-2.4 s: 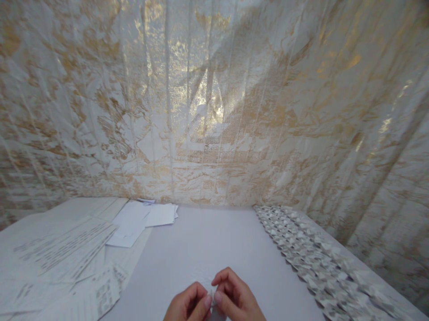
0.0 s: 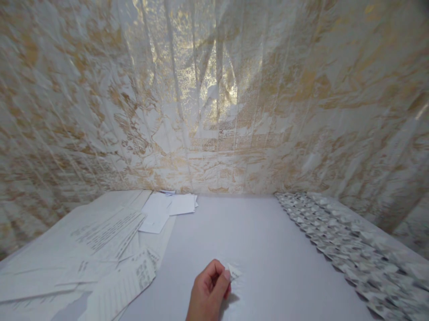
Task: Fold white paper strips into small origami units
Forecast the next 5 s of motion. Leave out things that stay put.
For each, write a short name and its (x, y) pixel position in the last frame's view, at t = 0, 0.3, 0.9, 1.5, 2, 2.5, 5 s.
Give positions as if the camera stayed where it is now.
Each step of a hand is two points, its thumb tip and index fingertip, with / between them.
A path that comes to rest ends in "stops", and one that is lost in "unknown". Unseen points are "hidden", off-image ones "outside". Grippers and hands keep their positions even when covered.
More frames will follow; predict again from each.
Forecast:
small folded white paper piece: (233, 272) (226, 270) (230, 269) (231, 270) (228, 273) (235, 274) (229, 280)
left hand: (228, 268)/(224, 287) (227, 263)/(221, 284) (232, 266)/(229, 273) (231, 268)/(228, 269) (234, 273)/(227, 272) (238, 282)/(236, 274) (229, 267)/(221, 285)

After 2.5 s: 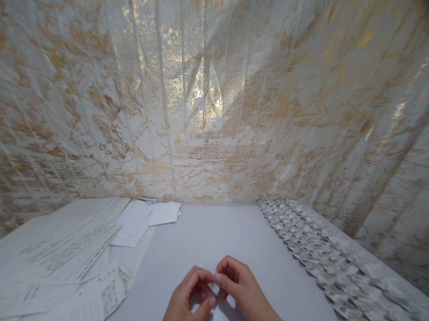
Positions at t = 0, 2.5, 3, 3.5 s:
small folded white paper piece: (214, 287) (208, 294) (210, 287) (212, 279)
left hand: (217, 296)/(215, 287) (208, 279)/(199, 300) unknown
right hand: (210, 276)/(216, 277) (208, 293)/(207, 298) (213, 286)/(212, 271) (213, 286)/(215, 279)

